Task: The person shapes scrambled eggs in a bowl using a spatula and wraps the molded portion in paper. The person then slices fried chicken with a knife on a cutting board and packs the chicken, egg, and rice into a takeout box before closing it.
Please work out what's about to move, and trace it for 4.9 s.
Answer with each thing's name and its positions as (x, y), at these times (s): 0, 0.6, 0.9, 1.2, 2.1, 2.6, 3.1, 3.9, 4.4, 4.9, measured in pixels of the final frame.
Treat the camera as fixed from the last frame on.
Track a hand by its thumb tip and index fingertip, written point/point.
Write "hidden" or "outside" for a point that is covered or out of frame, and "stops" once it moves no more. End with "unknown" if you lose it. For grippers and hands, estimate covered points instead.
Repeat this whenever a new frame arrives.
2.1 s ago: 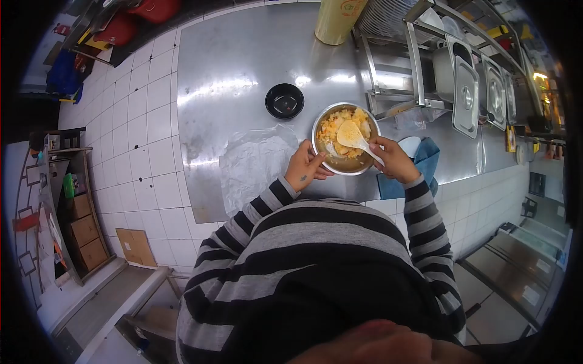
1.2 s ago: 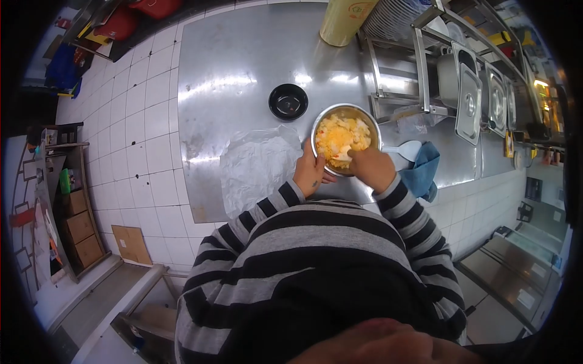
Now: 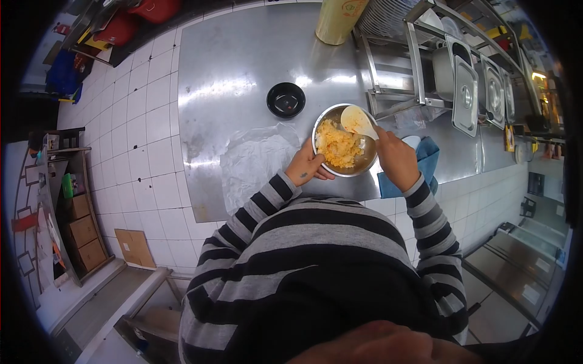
steel mixing bowl: (346, 140) (342, 137) (343, 137) (346, 146) (340, 138) (324, 148) (326, 145) (342, 139) (334, 137) (338, 146)
white plastic rice paddle: (359, 124) (353, 141) (355, 150) (362, 142) (341, 148) (327, 157) (327, 157) (365, 139) (338, 138) (331, 146)
yellow scrambled egg portion: (338, 145) (333, 139) (338, 139) (336, 146) (335, 148) (319, 153) (322, 151) (339, 142) (328, 146) (331, 150)
left hand: (322, 156)/(317, 131) (319, 153)/(313, 131) (321, 154)/(314, 132) (319, 159)/(317, 133) (315, 154)/(311, 131) (295, 158)/(296, 137) (298, 158)/(297, 139) (320, 159)/(309, 133) (310, 152)/(307, 133) (311, 155)/(311, 138)
right hand: (380, 144)/(376, 132) (372, 150)/(373, 148) (372, 154)/(373, 153) (375, 147)/(380, 144) (366, 162)/(360, 151) (372, 126)/(369, 124) (355, 131)/(356, 130) (381, 147)/(383, 146) (372, 155)/(365, 144) (349, 165)/(347, 162)

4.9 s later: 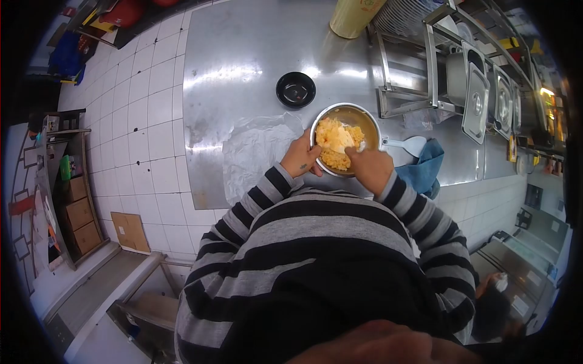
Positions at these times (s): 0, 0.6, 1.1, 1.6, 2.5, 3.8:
white plastic rice paddle: (339, 140) (342, 158) (365, 127) (352, 146) (349, 137) (356, 158)
yellow scrambled egg portion: (338, 144) (333, 137) (344, 133) (341, 133) (343, 147) (342, 137)
right hand: (356, 160)/(354, 158) (352, 163)/(352, 156) (384, 144)/(376, 142) (365, 157)/(366, 155) (382, 149)/(367, 138) (370, 161)/(367, 152)

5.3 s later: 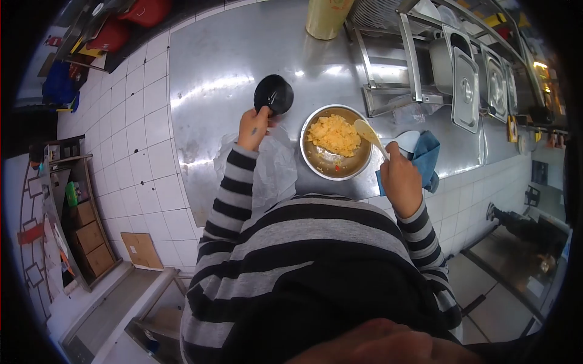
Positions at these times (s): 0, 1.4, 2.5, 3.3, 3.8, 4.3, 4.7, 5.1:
white plastic rice paddle: (369, 135) (360, 152) (340, 145) (353, 134) (344, 116) (335, 125) (346, 109) (342, 110)
small black bowl: (273, 96) (302, 126) (281, 119) (291, 116) (332, 119) (307, 124) (294, 169) (293, 161)
yellow scrambled egg portion: (334, 135) (333, 144) (323, 136) (338, 130) (330, 120) (305, 124) (294, 169) (293, 160)
left hand: (271, 108)/(272, 117) (302, 131)/(310, 117) (289, 123)/(304, 113) (265, 105)/(294, 99) (308, 104)/(334, 103) (288, 110)/(315, 107) (275, 151)/(302, 153) (273, 148)/(298, 144)
right hand: (389, 166)/(391, 154) (383, 149)/(386, 148) (351, 153)/(351, 152) (371, 150)/(366, 151) (369, 154)/(368, 137) (367, 147)/(361, 147) (369, 134)/(366, 125) (363, 142)/(353, 126)

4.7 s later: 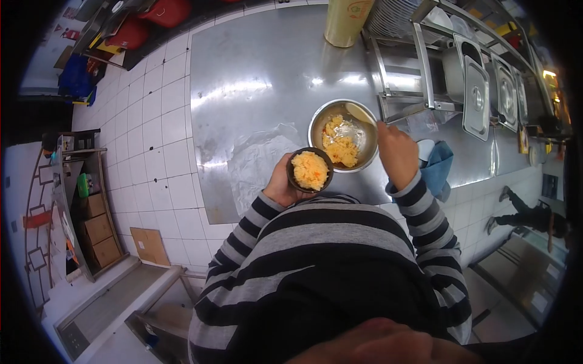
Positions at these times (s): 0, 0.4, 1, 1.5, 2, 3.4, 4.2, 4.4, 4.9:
white plastic rice paddle: (362, 115) (358, 115) (365, 140) (344, 138) (361, 126) (348, 139) (361, 111) (332, 137) (349, 111)
small black bowl: (310, 170) (309, 163) (313, 158) (315, 157) (299, 137) (342, 134) (307, 161) (307, 156) (303, 151)
yellow scrambled egg portion: (310, 170) (309, 162) (313, 157) (315, 155) (299, 136) (335, 132) (307, 160) (307, 156) (303, 151)
left hand: (292, 152)/(318, 156) (290, 149)/(315, 147) (297, 140)/(319, 134) (300, 137)/(320, 127) (276, 126)/(298, 122) (321, 113)/(343, 111) (288, 140)/(314, 144) (289, 138)/(311, 141) (286, 131)/(305, 135)
right hand: (384, 139)/(381, 130) (377, 147)/(369, 131) (387, 139)/(389, 141) (366, 141)/(368, 143) (385, 136)/(386, 137) (365, 159)/(370, 155) (382, 139)/(380, 127) (364, 151)/(355, 133) (375, 136)/(367, 118)

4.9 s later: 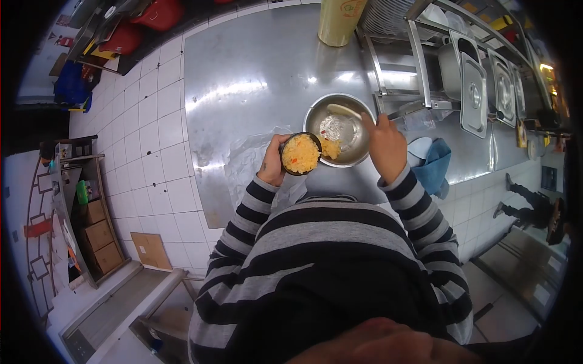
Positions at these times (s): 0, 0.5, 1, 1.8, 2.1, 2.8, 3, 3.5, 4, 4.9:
steel mixing bowl: (340, 130) (340, 130) (340, 130) (348, 133) (357, 135) stops
white plastic rice paddle: (344, 112) (332, 139) (356, 146) (344, 134) (368, 126) (381, 121) (367, 130) (357, 130) (344, 132) (355, 132)
small black bowl: (300, 154) (298, 151) (305, 166) (316, 163) (315, 137) (340, 131) (335, 130) (341, 135) (335, 134) (310, 159)
yellow scrambled egg portion: (300, 154) (298, 151) (305, 166) (316, 163) (317, 137) (340, 129) (334, 128) (340, 142) (330, 142) (310, 159)
left hand: (282, 134)/(301, 138) (280, 133)/(300, 135) (291, 145)/(311, 136) (304, 140)/(318, 127) (300, 121)/(319, 121) (322, 105)/(345, 112) (318, 107)/(343, 113) (321, 108)/(345, 114) (310, 105)/(342, 113) (297, 137)/(317, 144)
right hand: (372, 136)/(363, 119) (363, 156)/(352, 142) (381, 138)/(382, 140) (365, 139)/(369, 134) (388, 137)/(388, 130) (389, 151)/(389, 138) (381, 155)/(377, 152) (375, 149)/(377, 139) (365, 152)/(363, 144) (375, 140)/(374, 138)

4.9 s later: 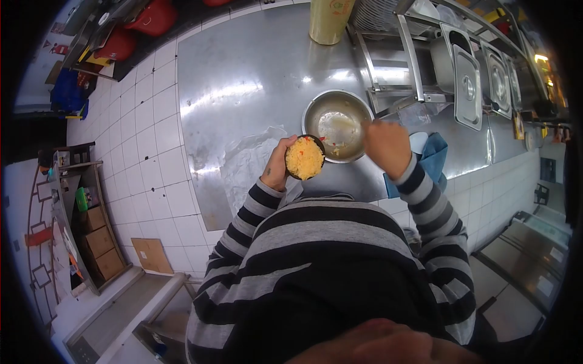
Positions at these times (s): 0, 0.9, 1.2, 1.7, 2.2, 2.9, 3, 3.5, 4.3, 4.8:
white plastic rice paddle: (346, 128) (338, 129) (342, 122) (339, 125) (320, 147) (352, 123) stops
small black bowl: (304, 157) (305, 165) (298, 151) (303, 140) (312, 145) (234, 168) (255, 169) (243, 179) (336, 131) (335, 128)
yellow scrambled egg portion: (304, 157) (305, 165) (298, 151) (302, 140) (306, 148) hidden hidden hidden (243, 177) (243, 177)
left hand: (290, 136)/(310, 143) (292, 143)/(314, 134) (277, 132)/(298, 127) (279, 121)/(307, 124) (293, 124)/(319, 129) (234, 169)/(219, 162) (267, 179)/(247, 159) (248, 202)/(221, 172) (235, 226)/(233, 204) (231, 216)/(231, 211)
right hand: (369, 136)/(367, 134) (361, 135)/(362, 136) (367, 136)/(366, 135) (362, 151)/(359, 135) (346, 158)/(345, 164) (383, 145)/(386, 132) (385, 139)/(388, 126) (243, 196)/(225, 176) (317, 140)/(320, 113) (291, 193)/(280, 185)

